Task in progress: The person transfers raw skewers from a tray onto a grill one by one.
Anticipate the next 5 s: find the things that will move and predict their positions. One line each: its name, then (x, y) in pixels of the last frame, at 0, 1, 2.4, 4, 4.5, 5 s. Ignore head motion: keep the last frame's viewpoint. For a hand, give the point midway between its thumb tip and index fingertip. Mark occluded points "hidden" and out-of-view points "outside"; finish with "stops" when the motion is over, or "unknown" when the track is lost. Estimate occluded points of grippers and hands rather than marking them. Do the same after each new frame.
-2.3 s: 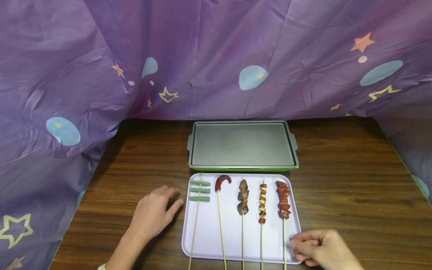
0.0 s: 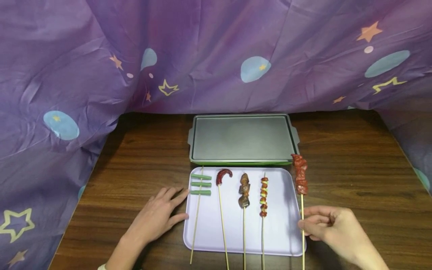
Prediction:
red meat skewer: (301, 181) (281, 142) (277, 138) stops
right hand: (303, 216) (289, 168) (302, 168) (267, 231) (267, 234) (274, 229)

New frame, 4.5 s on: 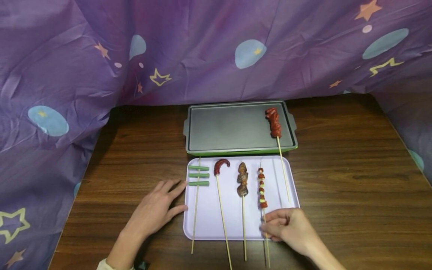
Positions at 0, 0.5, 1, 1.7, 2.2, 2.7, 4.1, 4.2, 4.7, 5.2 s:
meat and pepper skewer: (262, 194) (263, 186) (269, 148) (254, 127) stops
right hand: (267, 222) (273, 217) (276, 179) (262, 150) (262, 149) (263, 150) (251, 216) (249, 215) (243, 213) (246, 214)

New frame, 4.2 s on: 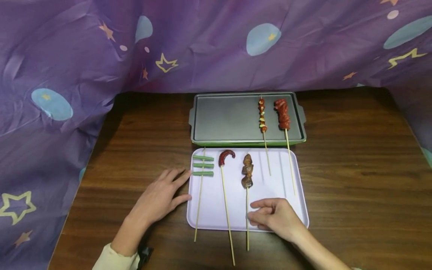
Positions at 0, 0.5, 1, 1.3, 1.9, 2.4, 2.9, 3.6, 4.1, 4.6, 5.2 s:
brown meat skewer: (247, 175) (247, 176) (245, 178) (245, 180) (248, 153) (249, 123) (244, 115) stops
right hand: (254, 208) (248, 206) (250, 208) (250, 211) (254, 191) (253, 159) (250, 144) (250, 140) (251, 142) (265, 150) (246, 211)

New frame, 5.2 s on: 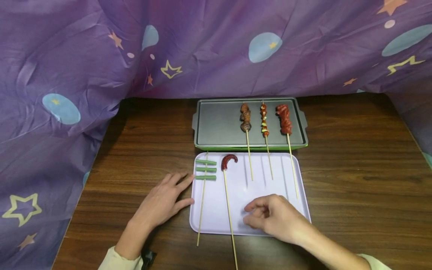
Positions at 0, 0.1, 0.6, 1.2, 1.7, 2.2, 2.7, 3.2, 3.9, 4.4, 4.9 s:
curved red tentacle skewer: (224, 163) (224, 163) (224, 163) (224, 165) (217, 164) (213, 142) (227, 114) (228, 111) stops
right hand: (249, 214) (246, 214) (234, 213) (234, 217) (232, 223) (230, 207) (235, 168) (235, 156) stops

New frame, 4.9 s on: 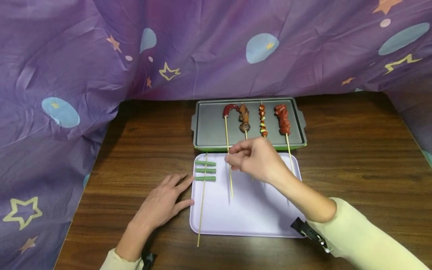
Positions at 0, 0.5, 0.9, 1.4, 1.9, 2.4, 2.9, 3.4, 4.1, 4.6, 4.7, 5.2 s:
green bean skewer: (205, 171) (205, 171) (205, 171) (205, 171) (206, 171) (205, 171) (193, 176) (207, 133) (211, 116) stops
right hand: (232, 158) (210, 208) (210, 222) (212, 211) (206, 205) (206, 206) (198, 217) (210, 175) (215, 150) stops

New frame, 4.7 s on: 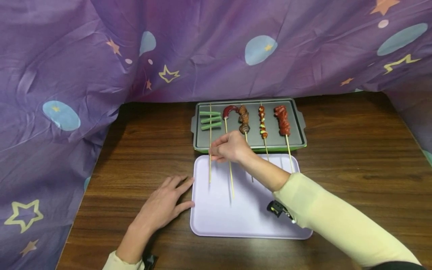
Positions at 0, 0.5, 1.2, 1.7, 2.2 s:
right hand: (216, 150) (216, 148) (216, 148) (218, 149) (252, 160)

